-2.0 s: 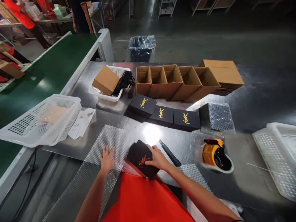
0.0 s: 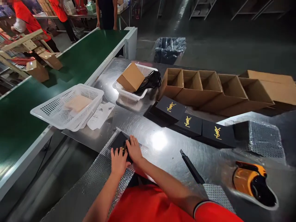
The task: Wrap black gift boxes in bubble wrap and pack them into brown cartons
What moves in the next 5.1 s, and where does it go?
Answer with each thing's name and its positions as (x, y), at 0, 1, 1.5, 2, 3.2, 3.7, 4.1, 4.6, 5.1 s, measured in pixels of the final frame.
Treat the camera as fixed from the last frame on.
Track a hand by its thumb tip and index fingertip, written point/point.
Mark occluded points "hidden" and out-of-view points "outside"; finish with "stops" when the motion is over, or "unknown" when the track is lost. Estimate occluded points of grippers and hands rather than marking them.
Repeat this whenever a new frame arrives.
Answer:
black gift box with gold logo: (122, 147) (124, 150) (130, 135) (132, 126) (127, 139) (128, 136) stops
long bubble wrap sheet: (104, 173) (109, 172) (105, 160) (106, 170) (94, 173) (94, 173) (93, 170) (99, 159) (103, 157)
left hand: (128, 162)/(127, 148) (131, 162)/(125, 140) (138, 144)/(130, 128) (130, 164)/(127, 154) unknown
right hand: (129, 145)/(126, 140) (126, 144)/(125, 139) (131, 134)/(127, 123) (134, 129)/(133, 119) (123, 148)/(117, 142) (122, 146)/(117, 136) (122, 145)/(116, 137) (118, 149)/(113, 142) (193, 168)/(197, 160)

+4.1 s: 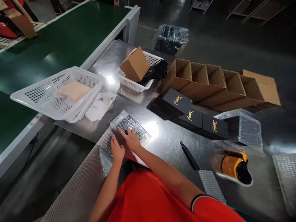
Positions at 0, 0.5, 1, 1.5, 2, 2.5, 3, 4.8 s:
black gift box with gold logo: (131, 129) (128, 129) (131, 130) (131, 130) (131, 130) (131, 130) (131, 130) (152, 132)
long bubble wrap sheet: (96, 165) (102, 153) (105, 151) (101, 157) (96, 161) (95, 159) (98, 161) hidden
black utility knife: (190, 156) (190, 156) (188, 153) (134, 151) (111, 133) (111, 132) (154, 175) (177, 161)
left hand: (119, 144)/(115, 134) (115, 148)/(113, 142) (110, 147)/(109, 140) (108, 145)/(105, 133) (105, 146)/(105, 133) (105, 145)/(104, 133) (107, 143)/(103, 132) (159, 139)/(157, 137)
right hand: (126, 138)/(119, 130) (122, 143)/(117, 136) (192, 157)/(195, 150) (136, 154)/(134, 147) (112, 137)/(112, 134) (111, 140)/(112, 134) (157, 178)/(153, 171) unknown

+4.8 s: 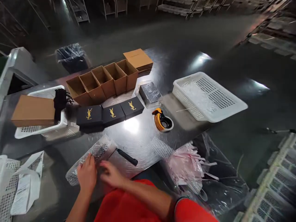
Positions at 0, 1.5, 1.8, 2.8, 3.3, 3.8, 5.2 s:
black gift box with gold logo: (94, 157) (95, 156) (99, 155) (115, 180) (113, 179) (113, 176) (116, 173)
orange tape dispenser: (162, 120) (98, 155) (119, 185) (110, 197) (103, 206) outside (153, 199)
left hand: (95, 163)/(96, 159) (93, 171)/(86, 158) (95, 171)/(87, 160) (108, 199)/(105, 179) (101, 205)/(94, 191) (104, 200)/(96, 185) (112, 194)/(105, 171)

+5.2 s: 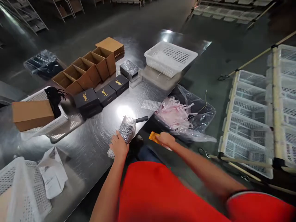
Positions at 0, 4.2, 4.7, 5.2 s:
black gift box with gold logo: (125, 133) (128, 67) stops
long bubble wrap sheet: hidden (101, 152) (106, 154) (108, 157)
orange tape dispenser: (158, 139) (149, 86) stops
right hand: (155, 137)/(159, 140) (103, 133)/(97, 130) (97, 125)/(88, 120) (91, 99)/(88, 97)

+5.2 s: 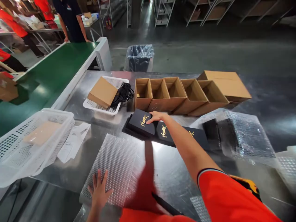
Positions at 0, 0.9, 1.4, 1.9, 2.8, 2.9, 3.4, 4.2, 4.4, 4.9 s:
black gift box with gold logo: (144, 122) (112, 162) (112, 164) (112, 165) (108, 174) (106, 175) (107, 160) (106, 163) (107, 164) (107, 166)
long bubble wrap sheet: (106, 182) (104, 190) (105, 195) (103, 194) (92, 204) (90, 207) (91, 209) outside outside outside
right hand: (147, 123)/(146, 116) (116, 159)/(116, 152) (117, 154)/(120, 149) (119, 149)/(118, 150) (111, 166)/(109, 157) (109, 179)/(105, 163) (111, 168)/(108, 151) (106, 175)/(105, 161) (105, 176)/(103, 166) (103, 180)/(102, 168)

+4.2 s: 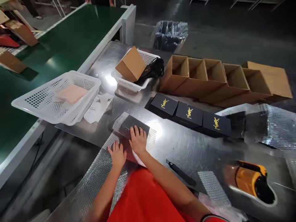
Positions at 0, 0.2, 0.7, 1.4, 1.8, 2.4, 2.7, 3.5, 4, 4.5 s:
black gift box with gold logo: (134, 129) (133, 130) (132, 132) (134, 128) (135, 123) (135, 121) (137, 125) (134, 129) (136, 131) (136, 131)
long bubble wrap sheet: (104, 170) (100, 172) (99, 173) (105, 166) (109, 159) (111, 156) (108, 166) (103, 181) (103, 184) (95, 189)
black utility knife: (181, 173) (181, 173) (181, 173) (181, 173) (181, 173) (181, 173) (181, 173) (181, 173) (176, 169) (118, 144)
left hand: (125, 150)/(124, 143) (126, 147)/(127, 141) (124, 157)/(124, 149) unknown
right hand: (131, 138)/(131, 127) (129, 139)/(128, 132) (126, 143)/(126, 134) (133, 138)/(131, 128) (138, 130)/(138, 116) (137, 128)/(139, 115) (133, 133)/(134, 122) (130, 139)/(131, 129) (182, 174)/(180, 170) (123, 147)/(123, 146)

